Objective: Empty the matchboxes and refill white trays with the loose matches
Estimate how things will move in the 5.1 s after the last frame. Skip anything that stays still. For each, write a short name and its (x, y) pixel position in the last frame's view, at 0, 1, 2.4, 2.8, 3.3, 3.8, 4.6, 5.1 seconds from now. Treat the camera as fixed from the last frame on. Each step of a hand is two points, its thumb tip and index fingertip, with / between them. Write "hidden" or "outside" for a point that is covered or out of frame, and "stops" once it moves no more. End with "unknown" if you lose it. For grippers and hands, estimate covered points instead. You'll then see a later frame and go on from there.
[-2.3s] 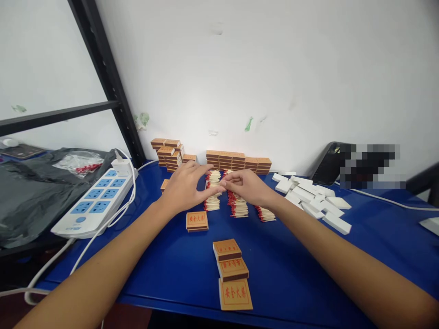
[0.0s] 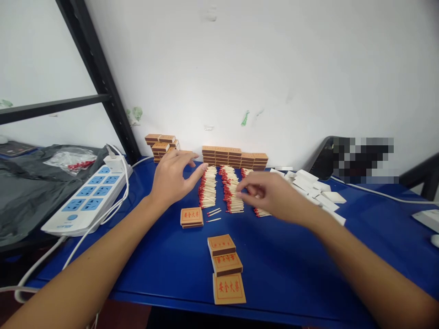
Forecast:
orange matchbox sleeve: (191, 216) (191, 216) (226, 186) (228, 189) (255, 152) (248, 151) stops
white matchbox tray: hidden hidden hidden (215, 190) (213, 180) (213, 180) (213, 180) (209, 180)
few red-tipped matches: (214, 215) (205, 207) hidden hidden hidden hidden hidden hidden
left hand: (204, 166)/(201, 158) (204, 165)/(200, 158) (224, 197)/(223, 180) (226, 201)/(225, 182) (218, 189)/(211, 174) (217, 188)/(210, 174) (214, 188)/(211, 175) (209, 189)/(207, 174)
right hand: (249, 186)/(251, 187) (201, 213)/(200, 208) (231, 181)/(236, 190) (229, 185)/(238, 195) (255, 150)/(262, 153) (249, 153)/(254, 153) (244, 153)/(245, 156) (212, 175)/(215, 181)

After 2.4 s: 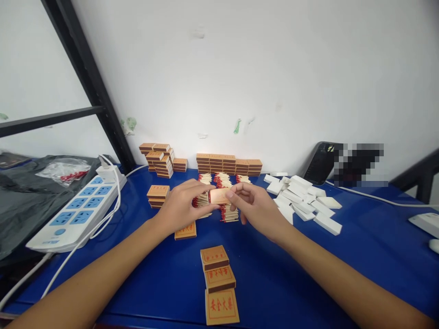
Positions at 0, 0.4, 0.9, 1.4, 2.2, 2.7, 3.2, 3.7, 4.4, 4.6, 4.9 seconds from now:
orange matchbox sleeve: (219, 196) (221, 199) (249, 160) (242, 159) stops
white matchbox tray: hidden (208, 200) (207, 189) (207, 189) (207, 190) (203, 189) (205, 181) (205, 184) (205, 181) (206, 178) (246, 157)
left hand: (218, 207)/(216, 190) (220, 211)/(219, 192) (211, 199)/(205, 183) (210, 198)/(204, 184) (208, 197)/(205, 184) (203, 198)/(202, 183) (197, 175)/(195, 167) stops
right hand: (223, 192)/(230, 199) (221, 195)/(231, 205) (248, 158)/(256, 161) (244, 160)/(249, 160) (238, 161)/(239, 164) (205, 184)/(209, 190) (209, 183)/(212, 188) (208, 185)/(210, 188) (211, 184)/(208, 181) (212, 181)/(210, 179) (253, 154)/(256, 158)

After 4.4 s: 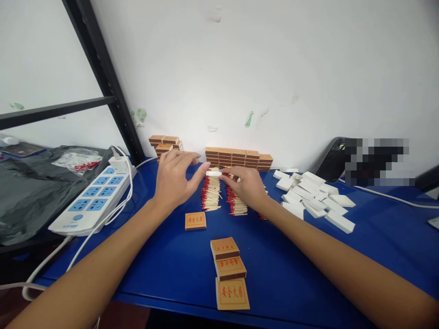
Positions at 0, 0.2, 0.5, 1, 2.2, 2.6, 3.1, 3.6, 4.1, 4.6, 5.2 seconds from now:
white matchbox tray: (214, 174) (216, 171) (257, 150) hidden hidden hidden hidden hidden hidden hidden hidden
orange matchbox sleeve: (195, 220) (195, 220) (195, 220) (195, 220) (195, 220) (195, 220) (233, 186) (229, 182) (271, 149) (267, 154) (266, 153)
left hand: (207, 164)/(203, 159) (207, 164)/(203, 159) (208, 166)/(204, 159) (208, 168)/(204, 163) (204, 167)/(204, 166) (203, 167)/(204, 166) (226, 198)/(225, 176) (225, 192)/(224, 178) (221, 190)/(217, 177) (222, 191)/(219, 177) (217, 187)/(217, 173)
right hand: (220, 176)/(218, 174) (222, 174)/(219, 172) (266, 147)/(268, 151) (297, 158)/(301, 158) (227, 186)/(227, 191) (202, 231)/(200, 214) (238, 193)/(237, 180) (232, 192)/(234, 187) (268, 148)/(278, 153) (267, 155)/(274, 154) (214, 173)/(217, 176)

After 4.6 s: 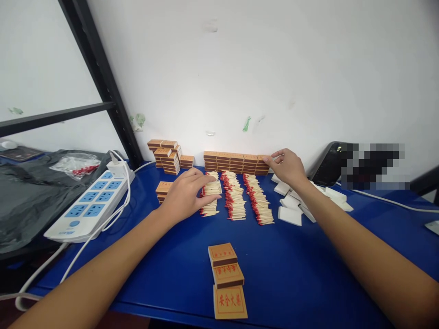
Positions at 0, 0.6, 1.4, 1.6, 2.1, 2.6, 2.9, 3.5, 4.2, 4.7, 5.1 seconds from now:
white matchbox tray: (212, 187) (208, 184) (212, 176) (212, 176) (212, 176) (213, 175) (227, 160) hidden hidden hidden hidden
orange matchbox sleeve: (222, 253) (222, 253) (222, 253) (222, 253) (222, 253) (222, 253) (222, 253) (222, 253) (231, 202) (228, 189) (228, 193)
left hand: (219, 196)/(216, 181) (215, 192)/(215, 177) (202, 166)/(196, 157) (204, 168)/(198, 160) (204, 169)/(198, 160) (204, 169)/(198, 161) (204, 169)/(199, 162) (210, 182)/(210, 177) (225, 201)/(223, 188) (224, 201)/(220, 187) (226, 203)/(224, 188)
right hand: (265, 158)/(272, 158) (212, 178)/(215, 181) (217, 178)/(220, 181) (217, 179)/(220, 182) (218, 178)/(218, 177) (219, 178)/(217, 174) (234, 163)/(233, 162) (286, 178)/(286, 176) (232, 213)/(236, 203) (234, 196)/(242, 187) (233, 197)/(237, 193)

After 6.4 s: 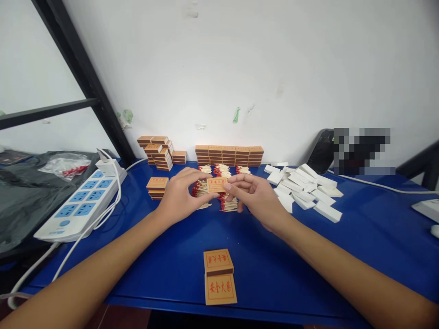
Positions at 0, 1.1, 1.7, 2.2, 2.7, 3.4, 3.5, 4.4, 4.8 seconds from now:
orange matchbox sleeve: (217, 185) (224, 182) (242, 166) (217, 144) (202, 145) stops
white matchbox tray: hidden (208, 183) (206, 175) (210, 184) (209, 183) (200, 172) (200, 172) (210, 192) (206, 187)
left hand: (218, 195)/(213, 179) (217, 195)/(214, 176) (209, 184)/(205, 170) (209, 191)/(210, 179) (209, 189)/(208, 179) (202, 177)/(197, 172) (204, 179)/(198, 173) (220, 201)/(216, 180) (217, 194)/(209, 177)
right hand: (222, 187)/(228, 185) (224, 190)/(224, 175) (243, 172)/(244, 162) (216, 149)/(220, 142) (202, 150)/(206, 140) (206, 168)/(211, 179) (204, 177)/(207, 186) (213, 188)/(216, 193) (220, 174)/(222, 182)

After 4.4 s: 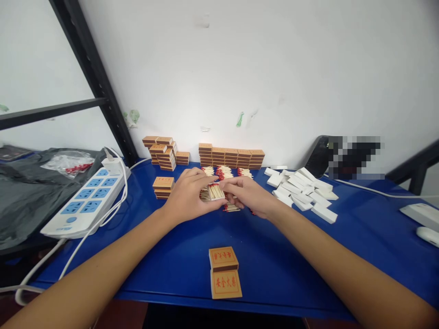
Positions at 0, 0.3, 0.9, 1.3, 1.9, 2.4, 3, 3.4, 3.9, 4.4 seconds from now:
white matchbox tray: (215, 192) (211, 187) (210, 186) (209, 187) (210, 187) (223, 194) (231, 194) (234, 194) (250, 180) (265, 175)
pile of white trays: (303, 190) (303, 190) (305, 191) (323, 196) (327, 198) (335, 197) stops
left hand: (224, 201)/(221, 181) (221, 194)/(214, 177) (220, 193)/(213, 179) (220, 193)/(213, 179) (221, 194)/(213, 178) (229, 197)/(228, 181) (239, 211)/(230, 185) (236, 205)/(228, 190) (233, 201)/(226, 185) (230, 196)/(225, 183)
right hand: (218, 188)/(220, 193) (225, 175)/(227, 182) (272, 190)/(266, 185) (297, 192)/(290, 191) (276, 177)/(278, 179) (222, 195)/(223, 196) (233, 189)/(232, 196) (238, 193)/(234, 188) (254, 186)/(252, 176) (267, 178)/(267, 174)

